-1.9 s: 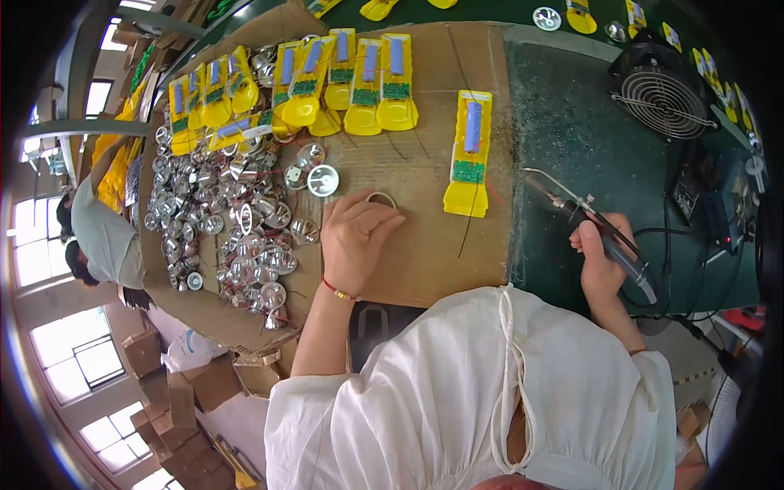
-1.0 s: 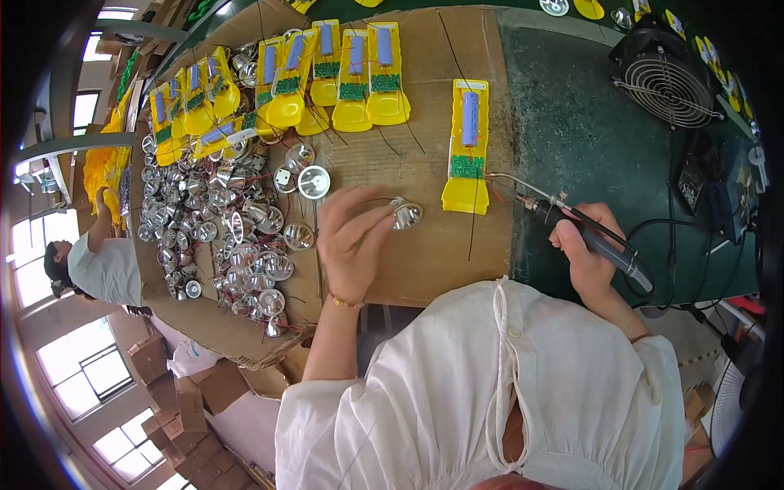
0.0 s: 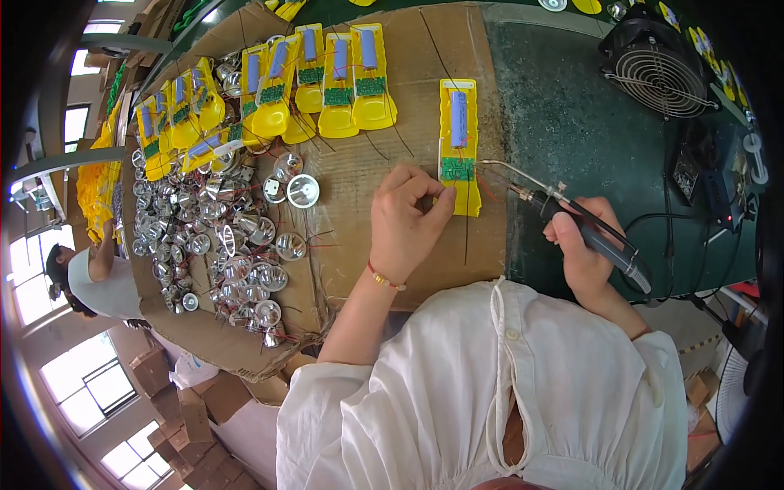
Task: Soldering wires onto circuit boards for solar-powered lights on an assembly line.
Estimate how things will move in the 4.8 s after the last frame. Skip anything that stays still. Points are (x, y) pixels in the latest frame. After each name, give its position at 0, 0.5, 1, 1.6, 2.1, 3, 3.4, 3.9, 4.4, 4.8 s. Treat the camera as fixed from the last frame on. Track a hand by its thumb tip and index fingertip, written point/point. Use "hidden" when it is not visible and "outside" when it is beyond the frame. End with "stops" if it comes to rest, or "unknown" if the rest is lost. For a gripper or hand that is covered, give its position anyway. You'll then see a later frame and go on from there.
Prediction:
soldering iron with solder feeder: (586, 233) (591, 231) (581, 233) (574, 219) (598, 219) (602, 212) (607, 204) (597, 229) (573, 230) (583, 227)
yellow housing with battery and board: hidden hidden hidden hidden outside (467, 19) (452, 151) stops
silver reflector with wires: (479, 102) (530, 1) stops
left hand: (447, 190)/(441, 194) (406, 183)/(392, 176) (439, 185)/(431, 190) (447, 185)/(437, 192) (439, 181)/(431, 189) (478, 62)/(450, 46) (339, 213)/(325, 195) (402, 205)/(399, 200) (447, 193)/(441, 190) (448, 194)/(445, 193)
right hand: (555, 214)/(562, 207) (561, 213)/(567, 207) (541, 216)/(550, 208) (534, 202)/(542, 197) (571, 199)/(574, 196) (575, 196)/(580, 196) (587, 185)/(587, 184) (565, 213)/(570, 209) (535, 214)/(544, 208) (544, 208)/(551, 203)

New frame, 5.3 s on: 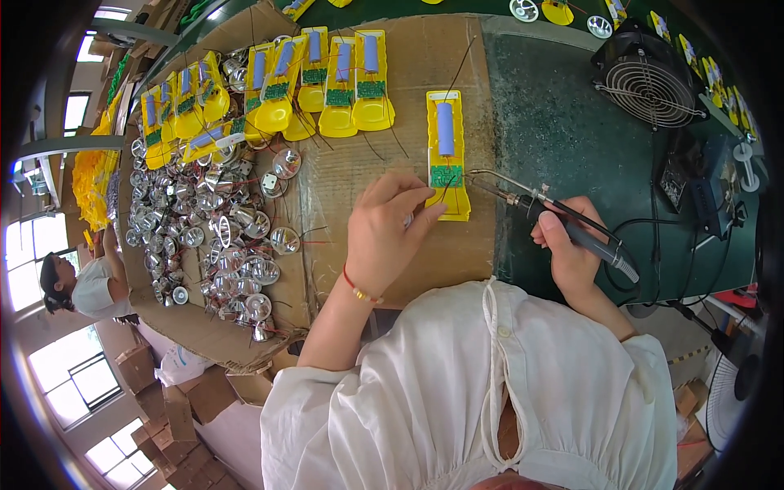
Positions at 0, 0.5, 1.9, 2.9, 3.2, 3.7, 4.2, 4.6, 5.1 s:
soldering iron with solder feeder: (573, 230) (563, 228) (590, 219) (595, 213) (581, 230) (552, 212) (573, 212) (582, 221) (563, 223)
yellow housing with battery and board: hidden hidden outside (444, 142) stops
silver reflector with wires: (408, 220) hidden outside stops
silver reflector with wires: (283, 241) (283, 241) hidden hidden (387, 235) (431, 142) (473, 56) (498, 6) (498, 6)
left hand: (439, 205)/(435, 198) (430, 189)/(424, 193) (478, 4)/(467, 4) (309, 229)/(308, 219) (390, 199)/(387, 199) (428, 173)/(420, 180) (426, 174)/(418, 182) (411, 188)/(402, 177) (434, 189)/(429, 185)
right hand: (543, 212)/(548, 210) (527, 211)/(533, 206) (560, 199)/(566, 200) (574, 189)/(574, 190) (550, 209)/(555, 204) (512, 195)/(521, 191) (540, 194)/(544, 189) (549, 201)/(555, 199) (527, 207)/(536, 201)

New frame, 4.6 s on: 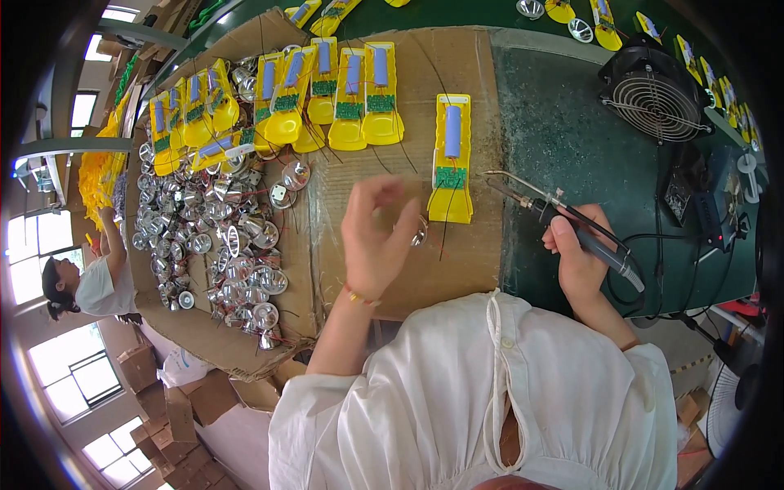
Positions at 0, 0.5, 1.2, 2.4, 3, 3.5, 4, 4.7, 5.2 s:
soldering iron with solder feeder: (586, 238) (567, 240) (582, 237) (595, 233) (592, 231) (599, 233) (588, 245) (553, 238) (553, 238)
yellow housing with battery and board: hidden hidden hidden outside (438, 167) stops
left hand: (418, 204)/(409, 193) (440, 205)/(435, 201) (444, 200)/(437, 201) (440, 33)/(418, 11) (294, 226)/(249, 222) (334, 227)/(316, 223) (361, 174)/(350, 173) (413, 202)/(409, 206) (426, 202)/(421, 207)
right hand: (553, 218)/(559, 216) (532, 224)/(540, 218) (551, 217)/(556, 213) (571, 214)/(575, 216) (566, 210)/(569, 210) (576, 215)/(577, 212) (562, 226)/(568, 225) (520, 228)/(532, 219) (513, 221)/(522, 218)

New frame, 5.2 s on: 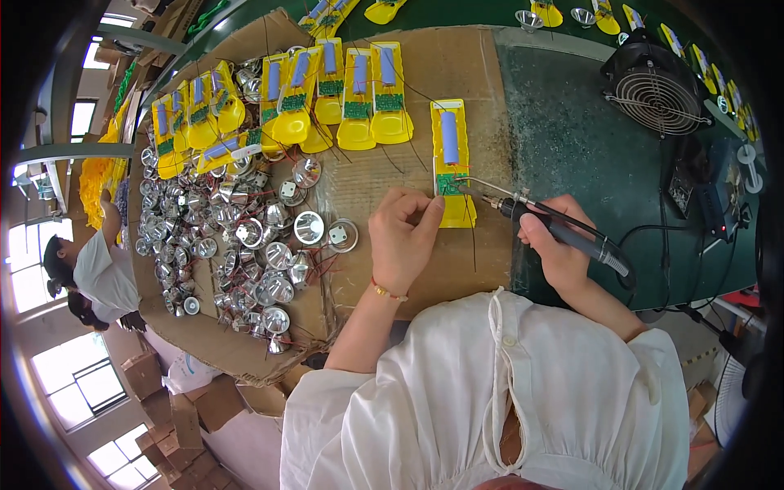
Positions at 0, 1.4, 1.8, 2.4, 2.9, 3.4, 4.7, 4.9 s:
soldering iron with solder feeder: (564, 232) (565, 237) (584, 237) (610, 224) (603, 226) (614, 230) (573, 252) (565, 249)
yellow housing with battery and board: (452, 163) (452, 163) (452, 163) (470, 108) (495, 8) stops
yellow housing with battery and board: (390, 93) (390, 93) (390, 93) (390, 93) (388, 90) (456, 173) stops
silver reflector with wires: hidden hidden hidden (459, 186) (474, 27) stops
silver reflector with wires: (342, 235) (342, 235) (342, 235) (342, 235) (342, 235) (342, 235) (446, 256) (447, 255)
left hand: (437, 199)/(432, 204) (448, 205)/(442, 205) (446, 204)/(440, 206) (456, 134)/(451, 144) (373, 125)/(352, 138) (399, 226)/(380, 235) (445, 217)/(439, 220) (445, 218)/(440, 223)
right hand: (525, 216)/(533, 212) (526, 223)/(534, 219) (552, 219)/(558, 213) (585, 203)/(585, 204) (577, 204)/(578, 205) (595, 208)/(592, 205) (538, 240)/(546, 232) (528, 236)/(538, 231)

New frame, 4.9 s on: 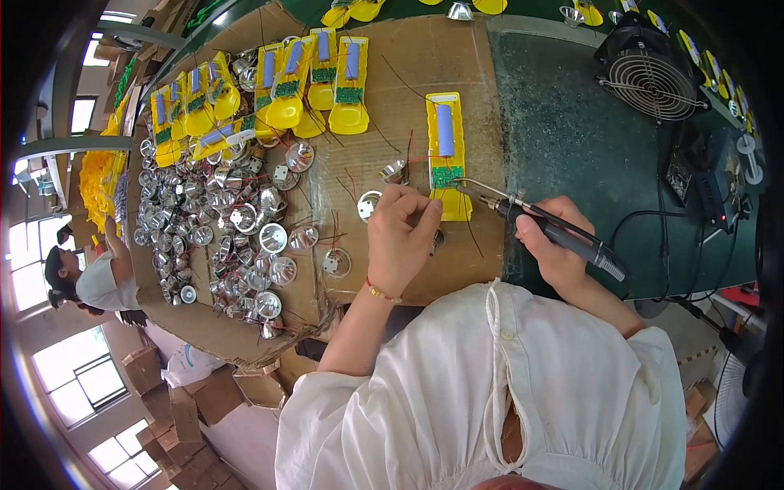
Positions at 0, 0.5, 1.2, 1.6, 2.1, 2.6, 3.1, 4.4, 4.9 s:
soldering iron with solder feeder: (559, 233) (569, 230) (563, 222) (569, 220) (608, 221) (600, 214) (613, 207) (567, 217) (580, 220)
yellow housing with battery and board: (447, 156) (447, 156) (447, 156) (447, 156) (541, 37) (567, 1) stops
yellow housing with battery and board: outside outside outside outside outside outside (458, 147) stops
silver reflector with wires: (437, 238) (434, 240) (434, 240) (434, 240) (525, 94) (547, 19) stops
left hand: (437, 202)/(432, 207) (436, 200)/(431, 206) (434, 198)/(429, 205) (433, 195)/(427, 203) (506, 55)/(501, 62) outside/(423, 4) (419, 175)/(394, 181) (446, 184)/(439, 187) (444, 182)/(439, 186)
right hand: (521, 218)/(531, 214) (528, 211)/(534, 206) (522, 203)/(527, 201) (531, 202)/(537, 200) (580, 199)/(587, 199) (575, 198)/(581, 197) (587, 185)/(589, 185) (528, 198)/(535, 196) (538, 197)/(545, 195)

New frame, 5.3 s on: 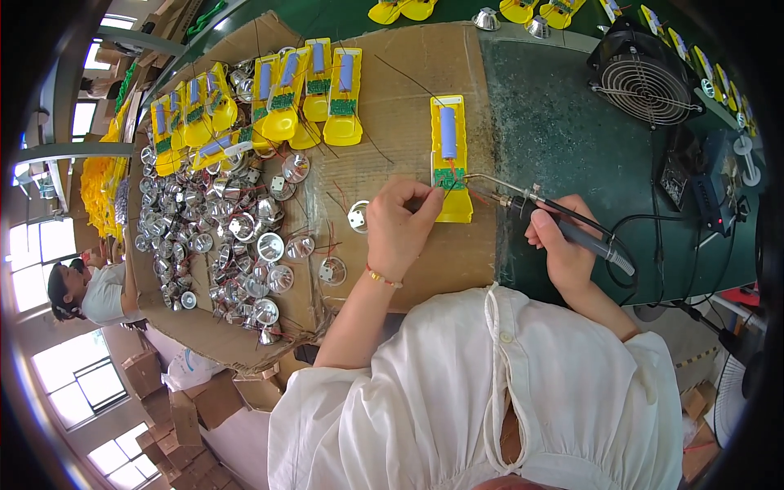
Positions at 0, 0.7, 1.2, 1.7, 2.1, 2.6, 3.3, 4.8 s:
soldering iron with solder feeder: (573, 230) (562, 236) (581, 231) (597, 219) (591, 220) (584, 215) (589, 218) (564, 248)
yellow housing with battery and board: (450, 158) (450, 158) (450, 158) (481, 53) outside outside outside hidden
yellow housing with battery and board: (418, 9) (418, 9) (418, 9) (418, 9) (418, 9) (449, 7) (435, 37) (447, 167)
yellow housing with battery and board: (386, 11) (386, 11) (386, 11) (386, 11) outside outside (417, 15) (384, 90)
silver reflector with wires: hidden hidden hidden (461, 132) (486, 9) stops
silver reflector with wires: (360, 217) (360, 217) (360, 217) hidden hidden hidden hidden (432, 255)
left hand: (435, 192)/(430, 194) (442, 200)/(437, 200) (439, 197)/(435, 199) (458, 88)/(454, 99) (422, 13)/(412, 11) (445, 17)/(427, 1) (422, 42)/(412, 43) (444, 210)/(438, 212)
right hand: (534, 212)/(541, 210) (520, 218)/(529, 217) (548, 212)/(554, 210) (566, 200)/(571, 202) (559, 201)/(566, 201) (558, 199)/(564, 200) (560, 197)/(565, 200) (526, 236)/(536, 226)

